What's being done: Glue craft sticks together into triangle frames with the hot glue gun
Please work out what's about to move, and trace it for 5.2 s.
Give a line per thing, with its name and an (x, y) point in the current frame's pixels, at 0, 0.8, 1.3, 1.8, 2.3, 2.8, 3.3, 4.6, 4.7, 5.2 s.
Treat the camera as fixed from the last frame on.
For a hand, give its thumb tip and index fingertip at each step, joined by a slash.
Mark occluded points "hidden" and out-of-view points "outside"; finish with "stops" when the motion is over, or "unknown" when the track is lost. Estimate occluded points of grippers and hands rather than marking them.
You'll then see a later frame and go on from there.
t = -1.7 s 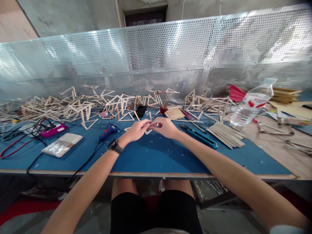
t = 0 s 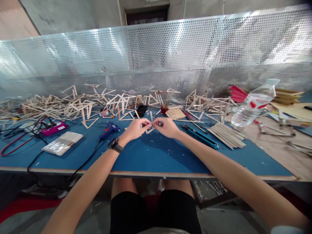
left hand: (152, 125)/(152, 127) (153, 126)/(152, 129) (153, 125)/(149, 131) (153, 125)/(148, 133) (153, 125)/(148, 133) (152, 126)/(148, 133) (152, 128)/(148, 134) (152, 128)/(148, 135) (151, 127)/(146, 135) (140, 119)/(132, 126)
right hand: (153, 125)/(152, 126) (152, 129)/(152, 131) stops

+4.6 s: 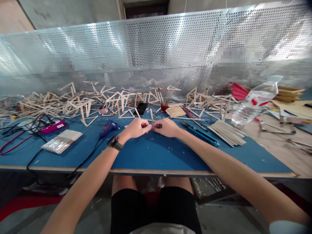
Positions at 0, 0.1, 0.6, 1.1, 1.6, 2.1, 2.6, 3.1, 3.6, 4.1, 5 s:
left hand: (152, 126)/(148, 133) (151, 125)/(147, 133) (140, 117)/(132, 123) (149, 121)/(139, 128) (148, 122)/(144, 128) (148, 121)/(145, 127) (150, 121)/(151, 123) (146, 130)/(146, 135) (147, 122)/(144, 126) (145, 125)/(146, 126) (143, 131)/(144, 131)
right hand: (153, 129)/(153, 129) (153, 129)/(152, 129) (153, 127)/(153, 129) (153, 129)/(152, 130) (151, 132)/(151, 131) (152, 128)/(150, 129) (150, 122)/(150, 123) (157, 115)/(156, 116) (154, 129)/(152, 129) (153, 131)/(151, 130) (151, 130)/(150, 131)

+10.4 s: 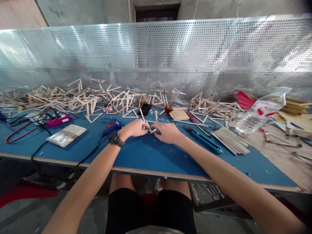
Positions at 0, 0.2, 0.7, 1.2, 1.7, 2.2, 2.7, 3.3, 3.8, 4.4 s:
right hand: (155, 132)/(151, 128) (155, 133)/(151, 129) (155, 132)/(153, 130) (156, 129)/(155, 130) (153, 131)/(151, 131) (153, 130)/(152, 132) (156, 123)/(156, 127) (154, 130)/(154, 130) (161, 128)/(159, 130) (155, 132)/(151, 132)

